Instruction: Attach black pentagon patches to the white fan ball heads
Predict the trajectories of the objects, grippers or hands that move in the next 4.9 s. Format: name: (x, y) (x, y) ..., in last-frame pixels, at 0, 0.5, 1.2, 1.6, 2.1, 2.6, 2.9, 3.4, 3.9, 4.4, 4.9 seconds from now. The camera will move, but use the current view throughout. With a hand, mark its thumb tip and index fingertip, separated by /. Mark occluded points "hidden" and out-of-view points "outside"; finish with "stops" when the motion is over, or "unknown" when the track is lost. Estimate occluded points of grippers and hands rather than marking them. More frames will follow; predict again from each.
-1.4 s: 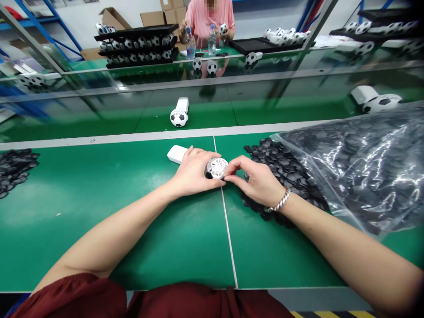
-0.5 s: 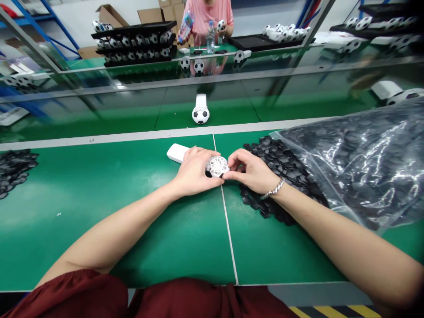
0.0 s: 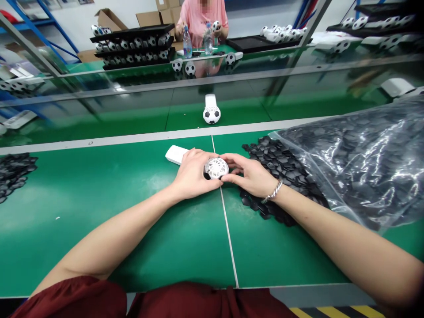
white soccer-ball handheld fan: (203, 164) (206, 164) (211, 164) (213, 165) (213, 164) (213, 164) (213, 164) (213, 164) (215, 164) (216, 163) (214, 160)
black pentagon patch: hidden hidden (239, 171) (230, 173) (231, 172) (233, 174) (229, 176) (225, 181) (224, 181) (221, 182) hidden
left hand: (222, 180)/(220, 159) (224, 186)/(223, 159) (222, 186)/(229, 163) (216, 188)/(232, 167) (214, 188)/(232, 166) (218, 188)/(230, 167) (218, 189)/(229, 168) (226, 189)/(230, 168) (222, 185)/(231, 170) (223, 188)/(224, 161) (217, 183)/(222, 162)
right hand: (222, 179)/(218, 161) (245, 178)/(248, 172) (242, 172)/(238, 175) (233, 173)/(229, 175) (235, 172)/(233, 171) (234, 174)/(235, 177) (234, 177)/(228, 180) (227, 181)/(227, 182) (234, 179)/(241, 178) (246, 173)/(243, 171) (240, 173)/(238, 174)

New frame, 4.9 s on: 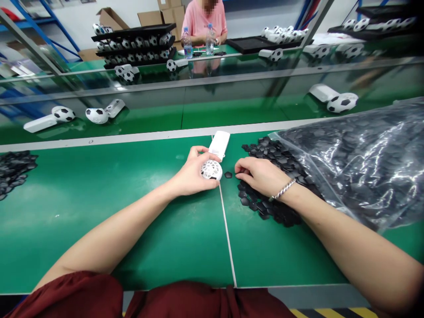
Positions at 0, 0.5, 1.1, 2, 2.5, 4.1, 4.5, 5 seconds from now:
white soccer-ball handheld fan: (214, 160) (221, 164) (223, 165) (223, 163) (225, 162) (243, 105) stops
white soccer-ball handheld fan: (104, 113) (104, 113) (104, 113) (104, 113) (104, 113) (170, 90) (208, 173) (209, 176)
left hand: (216, 183)/(221, 163) (214, 185)/(227, 163) (214, 187)/(228, 166) (225, 184)/(226, 164) (221, 180)/(225, 164) (172, 83)/(163, 69) (232, 178)/(221, 154) (229, 191)/(222, 152)
right hand: (240, 174)/(238, 175) (232, 171)/(226, 170) (236, 168)/(232, 167) (225, 175)/(223, 176) (222, 175)/(226, 175) (229, 175)/(227, 174) (233, 172)/(230, 173) (235, 169)/(229, 172)

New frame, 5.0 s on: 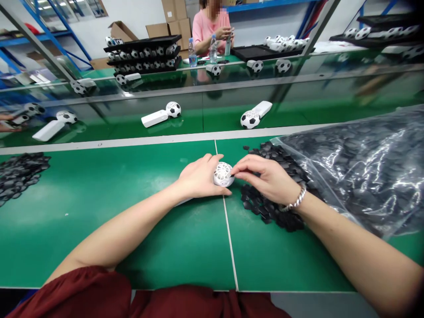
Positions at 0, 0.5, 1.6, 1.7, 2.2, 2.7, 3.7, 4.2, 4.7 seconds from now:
white soccer-ball handheld fan: (212, 179) (211, 178) (210, 169) (211, 169) (209, 167) (208, 166) (213, 168) stops
black pentagon patch: (232, 175) (224, 182) (214, 180) (215, 178) (213, 176) (213, 177) hidden hidden hidden
black pentagon patch: hidden hidden hidden (243, 172) (231, 176) (227, 179) (225, 185) (217, 184) (213, 184)
black pentagon patch: hidden hidden hidden hidden hidden hidden hidden (253, 167) (230, 178)
left hand: (232, 195)/(224, 156) (231, 189)/(226, 161) (205, 172)/(228, 160) (204, 171)/(228, 160) (220, 187)/(227, 158) (229, 186)/(226, 159) (229, 192)/(233, 167) (222, 190)/(230, 166) (215, 190)/(230, 170)
right hand: (237, 173)/(231, 175) (228, 182)/(228, 171) (246, 173)/(248, 173) (245, 172)/(247, 174) (234, 176)/(232, 178) (227, 180)/(235, 180) (254, 158)/(255, 159) (256, 168)/(252, 169) (234, 177)/(230, 181)

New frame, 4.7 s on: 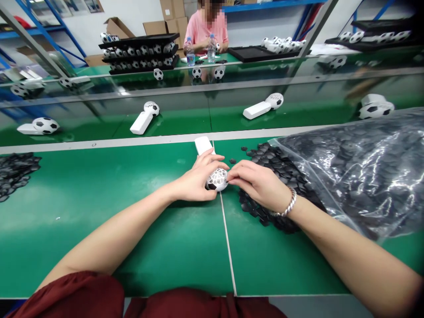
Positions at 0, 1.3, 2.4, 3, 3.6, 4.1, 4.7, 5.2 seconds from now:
white soccer-ball handheld fan: (212, 168) (213, 167) (215, 168) (215, 165) (223, 168) (224, 169) (225, 169) (224, 110)
black pentagon patch: (228, 180) (227, 182) (224, 184) (214, 182) hidden hidden hidden hidden
black pentagon patch: (233, 162) (233, 162) (232, 165) (233, 169) (224, 178) (222, 182) (221, 180) hidden
left hand: (213, 192)/(228, 171) (226, 195)/(228, 173) (225, 192)/(231, 175) (216, 190)/(221, 166) (215, 189)/(225, 172) (222, 187)/(226, 173) (221, 185)/(226, 174) (211, 136)/(211, 126)
right hand: (233, 180)/(229, 183) (230, 182)/(229, 183) (236, 168)/(232, 169) (236, 170)/(231, 171) (228, 180)/(226, 180) (224, 180)/(223, 181) (220, 179)/(229, 178) (221, 180)/(223, 177)

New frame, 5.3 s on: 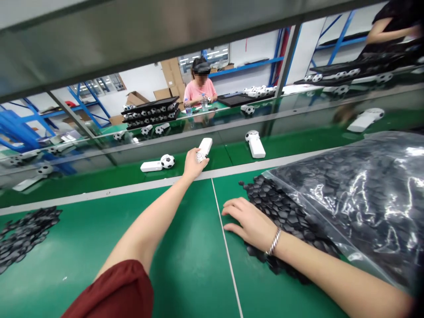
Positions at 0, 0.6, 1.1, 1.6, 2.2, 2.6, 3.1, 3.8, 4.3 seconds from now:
white soccer-ball handheld fan: (203, 151) (252, 151) stops
black pentagon patch: hidden hidden hidden hidden hidden (226, 200) (224, 199) (223, 193) (218, 198)
left hand: (206, 163)/(201, 152) (201, 162)/(197, 164) (229, 188)/(234, 179) (237, 193)/(243, 188) (242, 202)/(252, 200) (228, 203)/(233, 200) (228, 204)/(227, 199) (226, 194)/(220, 200) (231, 203)/(223, 198)
right hand: (224, 225)/(223, 217) (227, 224)/(225, 213) (228, 224)/(225, 213) (227, 225)/(226, 215) (229, 225)/(226, 214) (230, 226)/(228, 219) (229, 227)/(229, 220) stops

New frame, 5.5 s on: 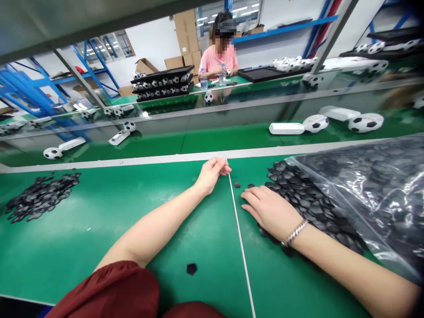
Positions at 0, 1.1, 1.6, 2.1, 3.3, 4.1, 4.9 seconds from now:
white soccer-ball handheld fan: (124, 133) (124, 133) (144, 125) (161, 128) (200, 206) (202, 204) (200, 195)
black pentagon patch: (191, 269) hidden hidden hidden (223, 203) (224, 203) (211, 196)
left hand: (227, 157)/(227, 164) (177, 139)/(173, 137) (146, 133)/(141, 132) (163, 137)/(160, 136) (222, 212)/(224, 178) (221, 209)/(222, 180) (201, 191)/(223, 179)

